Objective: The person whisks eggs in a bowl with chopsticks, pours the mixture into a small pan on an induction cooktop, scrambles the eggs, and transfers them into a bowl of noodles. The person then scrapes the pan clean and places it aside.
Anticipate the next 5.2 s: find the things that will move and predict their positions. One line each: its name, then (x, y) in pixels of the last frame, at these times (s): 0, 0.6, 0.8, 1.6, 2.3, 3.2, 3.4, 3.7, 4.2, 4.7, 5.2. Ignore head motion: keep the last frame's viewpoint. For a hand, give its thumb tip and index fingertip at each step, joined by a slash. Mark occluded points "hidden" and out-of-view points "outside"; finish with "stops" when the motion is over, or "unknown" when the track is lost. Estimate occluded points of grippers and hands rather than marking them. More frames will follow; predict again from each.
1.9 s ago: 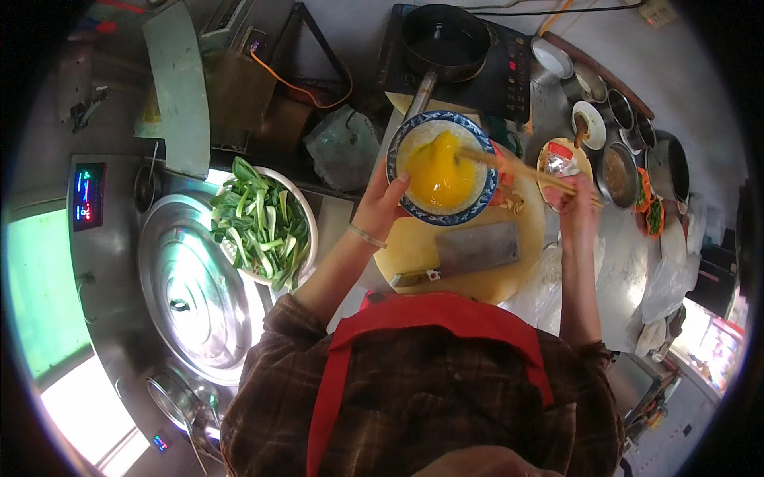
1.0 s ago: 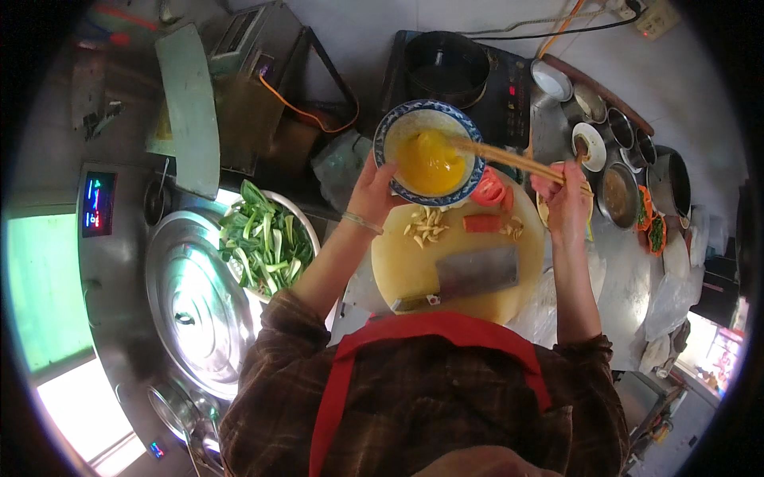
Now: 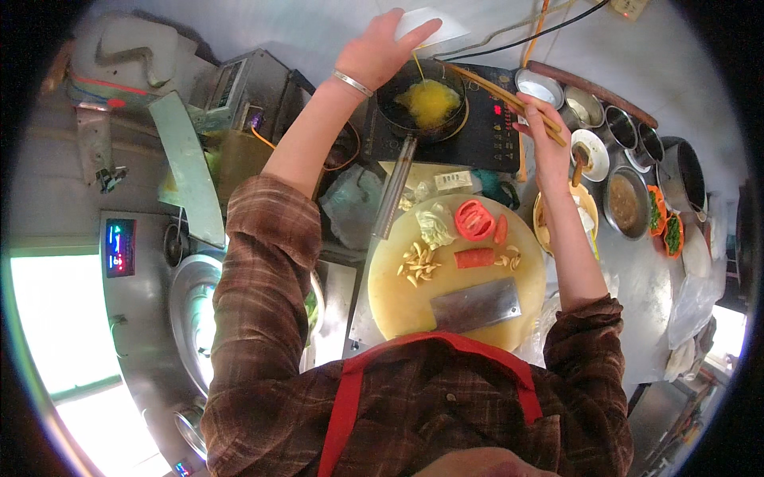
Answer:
blue and white patterned bowl: (424, 29) (415, 13) (414, 15) (426, 26) (439, 33) (430, 26) (429, 32) (433, 33) (431, 27) (433, 31) (436, 52)
pair of wooden chopsticks: (504, 94) (509, 38) (513, 27) (498, 58) (503, 53) (508, 50) (516, 45) (490, 59) (502, 67) (502, 70) (478, 78)
left hand: (407, 47)/(434, 22) (381, 23)/outside (381, 18)/outside (380, 31)/(412, 4) (391, 29)/(424, 1) (382, 31)/outside (384, 34)/(416, 6) (387, 39)/(420, 12) (385, 31)/(417, 2) (386, 38)/(419, 9) (400, 71)/(428, 45)
right hand: (531, 105)/(521, 97) (532, 49)/(518, 39) (525, 34)/(508, 24) (509, 60)/(499, 50) (508, 47)/(493, 36) (526, 54)/(516, 48) (527, 49)/(516, 43) (503, 62)/(494, 56) (516, 67)/(507, 62) (519, 73)/(511, 67) (489, 77)/(482, 69)

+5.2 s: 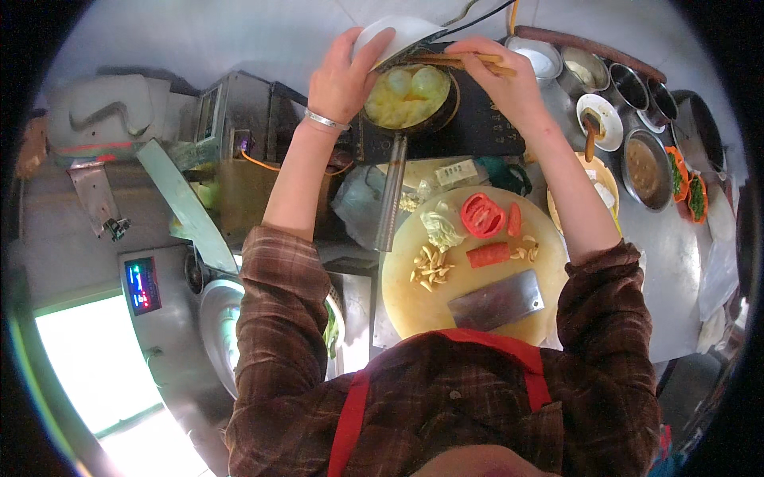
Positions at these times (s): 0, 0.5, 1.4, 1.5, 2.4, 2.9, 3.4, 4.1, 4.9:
blue and white patterned bowl: (396, 42) (307, 118) (535, 303) stops
pair of wooden chopsticks: (454, 61) (457, 66) (420, 89) (425, 92) (469, 82) (424, 81) (426, 86) (451, 36) (453, 18)
main mass of scrambled egg: (407, 98) (407, 98) (392, 104) (392, 104) (389, 103) (396, 99) stops
left hand: (367, 69)/(388, 34) (300, 147)/(280, 128) (523, 298)/(524, 273) (518, 298)/(516, 272) (430, 338)/(432, 323) (423, 339)/(426, 325) stops
right hand: (466, 56)/(457, 49) (477, 57)/(463, 49) (419, 76)/(415, 81) (427, 72)/(424, 82) (481, 69)/(474, 76) (455, 61)/(442, 51) (437, 64)/(432, 74) (509, 33)/(495, 39) (502, 10)/(487, 15)

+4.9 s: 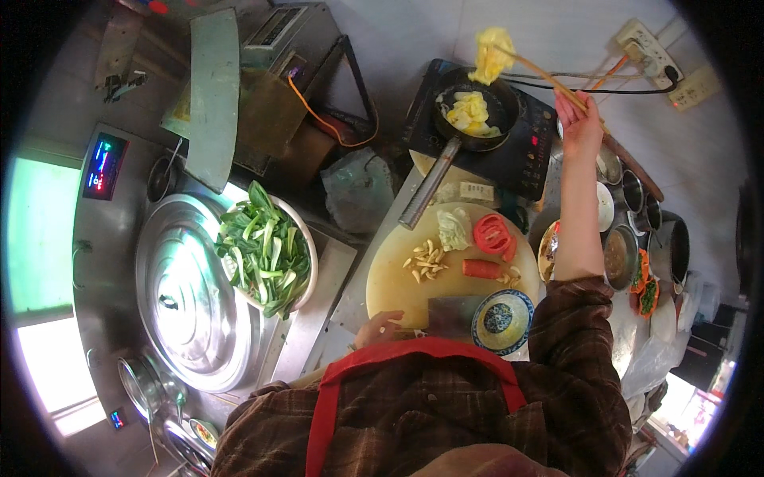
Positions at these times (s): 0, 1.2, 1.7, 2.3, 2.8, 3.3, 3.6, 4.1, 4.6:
pair of wooden chopsticks: (552, 81) (504, 127) (511, 118) (520, 99) (519, 129) (523, 129) (523, 130) (537, 123) (513, 122)
right hand: (588, 98)/(576, 94) (527, 119)/(516, 120) (536, 117)/(524, 121) (543, 98)/(532, 96) (545, 118)/(537, 114) (544, 119)/(539, 127) (553, 134)/(545, 139) (568, 126)/(560, 130) (525, 113)/(519, 118)

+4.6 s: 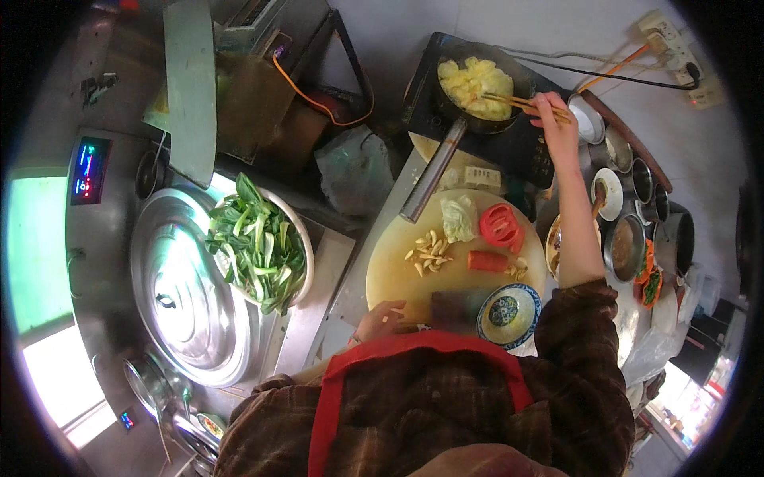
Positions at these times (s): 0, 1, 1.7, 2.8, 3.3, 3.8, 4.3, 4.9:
pair of wooden chopsticks: (526, 105) (514, 88) (530, 90) (592, 114) (576, 111) (696, 181) (404, 324) (230, 458)
small black frying pan with steel handle: (482, 87) (482, 87) (482, 87) (489, 85) (487, 85) (497, 149) (344, 377) outside
main mass of scrambled egg: (476, 89) (474, 88) (475, 86) (485, 86) (482, 88) (491, 166) (339, 407) outside
left hand: (393, 314)/(402, 303) (392, 313)/(400, 301) (393, 311)/(400, 299) (424, 197)/(422, 181) (442, 213)/(438, 201) (439, 318)/(441, 288) (395, 447)/(386, 424) outside
right hand: (541, 96)/(533, 101) (523, 85)/(514, 84) (536, 86)/(528, 84) (591, 116)/(591, 106) (570, 116)/(569, 101) (723, 258)/(718, 215) (513, 354)/(468, 313) (221, 470)/(216, 453)

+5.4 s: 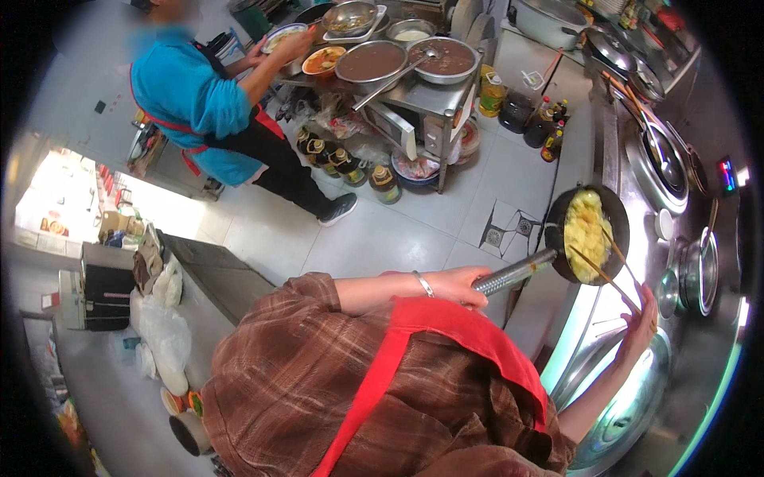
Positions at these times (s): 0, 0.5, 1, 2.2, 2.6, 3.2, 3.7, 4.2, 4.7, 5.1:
pair of wooden chopsticks: (616, 277) (590, 206) (447, 153) (378, 115) (345, 135) (336, 98) (331, 87) (328, 67) (333, 51) (333, 47)
small black frying pan with steel handle: (587, 235) (528, 185) (414, 177) (333, 181) (343, 176) (316, 161) (313, 163) (309, 141) (313, 122) (313, 122)
main mass of scrambled egg: (586, 235) (528, 187) (414, 182) (334, 183) (347, 175) (326, 163) (322, 165) (319, 143) (323, 125) (322, 123)
long piece of scrambled egg: hidden hidden hidden hidden hidden (295, 139) (292, 129) (290, 106) (296, 83) (293, 80)
small piece of scrambled egg: hidden hidden hidden hidden hidden (294, 167) (292, 166) (290, 147) (294, 127) (294, 125)
left hand: (487, 305)/(495, 291) (450, 303)/(452, 286) (366, 316)/(368, 293) (382, 304)/(370, 291) (394, 294)/(382, 281) (352, 264)/(346, 258) (344, 258)/(340, 254) (346, 231)/(341, 229) (345, 213)/(338, 208) (341, 211)/(334, 204)
right hand: (654, 300)/(647, 288) (626, 206)/(610, 205) (484, 131)/(470, 140) (397, 73)/(395, 90) (349, 112)/(348, 125) (356, 66)/(352, 77) (350, 58)/(347, 67) (348, 40)/(343, 49) (358, 27)/(352, 34) (355, 24)/(351, 31)

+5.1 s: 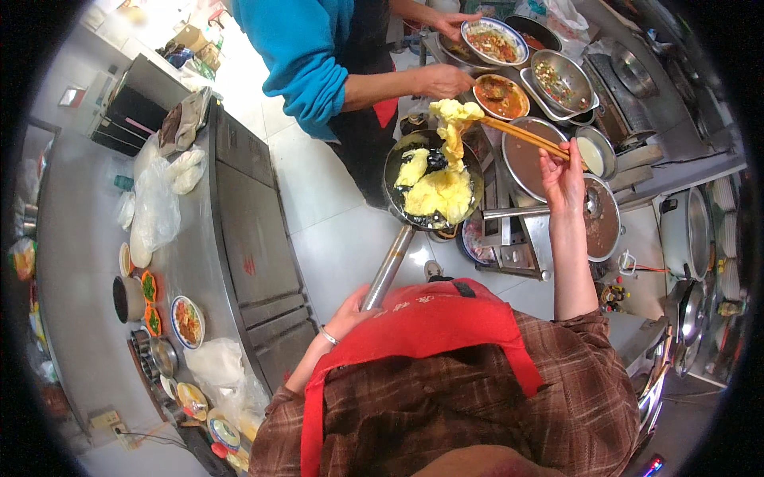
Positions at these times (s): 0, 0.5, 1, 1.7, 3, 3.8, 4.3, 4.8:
pair of wooden chopsticks: (529, 137) (576, 90) (566, 68) (544, 50) (510, 342) (534, 379) (488, 323) (235, 283)
small black frying pan with steel handle: (432, 180) (435, 173) (432, 179) (426, 173) (452, 292) (506, 375) (418, 347) (252, 333)
main mass of scrambled egg: (439, 194) (442, 187) (439, 190) (434, 184) (450, 306) (499, 387) (423, 358) (260, 337)
long piece of scrambled egg: (455, 123) (513, 67) (519, 53) (502, 49) hidden hidden hidden hidden
small piece of scrambled egg: (412, 167) (416, 161) (413, 165) (406, 161) (448, 269) (506, 346) (420, 307) (255, 329)
left hand: (380, 311)/(380, 290) (382, 301)/(382, 280) (385, 302)/(383, 285) (392, 300)/(388, 283) (338, 375)/(352, 351) (395, 425)/(413, 402) (369, 413)/(375, 401) (309, 423)/(301, 404)
right hand: (575, 143)/(562, 147) (617, 117)/(605, 115) (592, 72)/(580, 72) (565, 45)/(554, 48) (544, 351)/(530, 337) (560, 399)/(548, 395) (537, 331)/(524, 328) (235, 255)/(240, 268)

